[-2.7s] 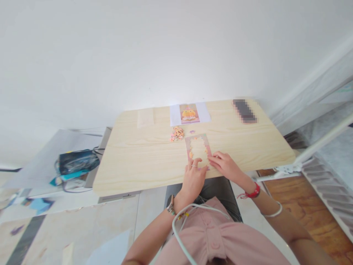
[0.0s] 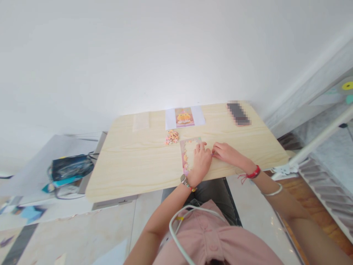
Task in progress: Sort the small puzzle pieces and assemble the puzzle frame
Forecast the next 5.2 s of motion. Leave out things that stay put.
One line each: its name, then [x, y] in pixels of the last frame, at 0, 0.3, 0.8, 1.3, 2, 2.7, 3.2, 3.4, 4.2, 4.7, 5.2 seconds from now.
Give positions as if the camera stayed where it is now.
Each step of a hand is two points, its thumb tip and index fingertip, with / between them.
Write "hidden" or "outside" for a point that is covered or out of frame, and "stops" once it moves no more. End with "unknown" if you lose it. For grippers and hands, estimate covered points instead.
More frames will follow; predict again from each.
purple puzzle edge piece: [212, 153] [210, 161] [207, 167] [205, 167] [206, 167] [206, 168] [206, 170] [205, 170] hidden hidden hidden
left hand: [209, 153]/[209, 155] [208, 161]/[207, 159] [205, 171]/[205, 168] [204, 171]/[203, 167] [204, 170]/[206, 169] [203, 168]/[202, 163] [201, 169]/[202, 164] [199, 169]/[201, 165] [194, 168]/[190, 152] [183, 169]/[184, 150] [183, 175]/[183, 155]
right hand: [213, 155]/[215, 155] [213, 161]/[213, 160] [209, 170]/[208, 167] [208, 169]/[208, 167] [208, 169]/[207, 168] [210, 172]/[207, 171] [212, 174]/[205, 171] [211, 174]/[205, 172] [212, 167]/[207, 157] [206, 171]/[198, 146] unknown

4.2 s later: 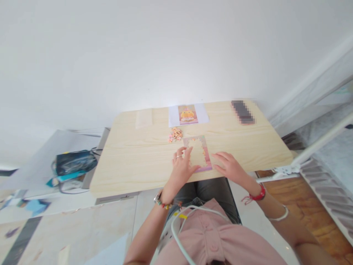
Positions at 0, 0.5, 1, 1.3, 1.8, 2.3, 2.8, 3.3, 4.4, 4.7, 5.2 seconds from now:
assembled puzzle frame: [197, 153] [197, 155] [196, 158] [194, 160] stops
pile of small puzzle pieces: [176, 135] [176, 135] [176, 135] [176, 135] [172, 136] [185, 133] [183, 133] [185, 133] [181, 130] stops
left hand: [197, 166]/[193, 149] [186, 167]/[186, 148] [186, 172]/[185, 152] [183, 173]/[183, 153] [173, 150]/[168, 136] [186, 142]/[187, 133] [182, 140]/[185, 132] [183, 141]/[187, 134] [174, 141]/[176, 140] [175, 137]/[177, 139] [173, 141]/[176, 140]
right hand: [215, 165]/[210, 155] [208, 169]/[201, 144] unknown

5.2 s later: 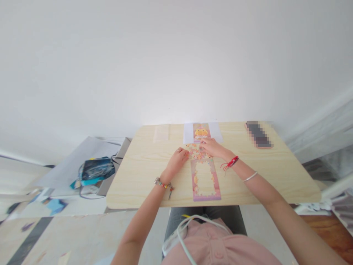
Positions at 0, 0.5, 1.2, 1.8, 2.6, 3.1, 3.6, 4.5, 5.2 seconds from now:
small orange puzzle piece: [201, 144] [202, 146] [205, 160] [207, 162] [207, 161] [207, 162] [208, 162] hidden hidden
left hand: [187, 157]/[189, 156] [192, 155]/[193, 150] [203, 164]/[204, 162] [204, 167]/[206, 163] [204, 165]/[206, 163] [204, 164]/[206, 166] [205, 166]/[206, 165] [196, 161]/[199, 160] [188, 155]/[188, 155]
right hand: [202, 151]/[201, 150] [202, 151]/[203, 151] [208, 163]/[206, 161] [209, 165]/[209, 164] [210, 164]/[209, 164] [210, 164]/[210, 167] [210, 163]/[210, 166] [207, 160]/[208, 162] [204, 153]/[204, 153]

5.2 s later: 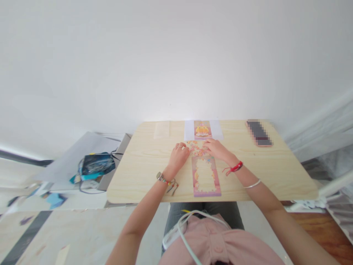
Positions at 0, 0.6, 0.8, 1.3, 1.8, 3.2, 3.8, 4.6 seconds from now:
small orange puzzle piece: hidden hidden hidden hidden [193, 143] [197, 141] [201, 155] [203, 158]
left hand: [188, 152]/[188, 152] [187, 150]/[188, 148] [187, 150]/[188, 148] [186, 150]/[187, 152] [186, 148]/[188, 146] [196, 147]/[196, 148] [197, 158]/[199, 158] [201, 161]/[201, 161]
right hand: [205, 150]/[204, 151] [194, 147]/[193, 147] [194, 144]/[193, 145] [192, 150]/[192, 150] [193, 144]/[195, 144] [202, 141]/[197, 137] [203, 159]/[203, 158] [205, 161]/[204, 161]

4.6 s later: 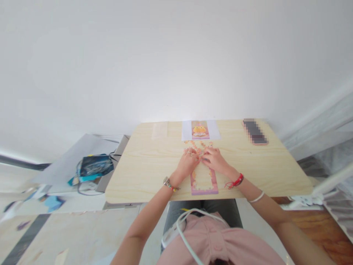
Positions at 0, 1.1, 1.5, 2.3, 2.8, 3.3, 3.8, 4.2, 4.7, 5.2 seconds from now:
small orange puzzle piece: hidden hidden hidden [188, 150] [194, 151] [196, 152] [196, 154] [195, 155] [196, 157] [196, 158]
left hand: [198, 160]/[198, 161] [198, 161]/[199, 161] [191, 157]/[192, 154] [183, 152]/[184, 151] [189, 155]/[190, 150] [194, 154]/[194, 151] [192, 155]/[194, 152] [191, 155]/[192, 155] [194, 158]/[193, 157] [194, 160]/[194, 156]
right hand: [202, 161]/[201, 161] [204, 162]/[205, 166] [204, 161]/[203, 165] [189, 154]/[191, 154] [195, 154]/[195, 152] [197, 153]/[198, 151] [199, 153]/[197, 154] [199, 155]/[198, 156] [199, 156]/[199, 157] [199, 158]/[197, 156]

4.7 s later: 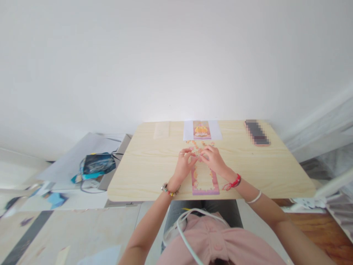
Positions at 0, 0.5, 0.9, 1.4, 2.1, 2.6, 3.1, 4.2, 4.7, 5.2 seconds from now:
left hand: [196, 158]/[195, 157] [196, 160]/[196, 156] [194, 160]/[197, 158] [194, 161]/[197, 160] [195, 161]/[197, 161] [195, 160]/[197, 162] [195, 159]/[197, 162] [186, 150]/[186, 150] [186, 150]/[186, 149] [191, 150]/[192, 151]
right hand: [201, 156]/[200, 157] [201, 158]/[199, 156] [200, 160]/[198, 158] [199, 161]/[199, 160] [198, 160]/[199, 163] [198, 161]/[199, 164] [198, 162]/[198, 164] [190, 148]/[191, 150] [191, 151]/[190, 150] [194, 153]/[195, 151]

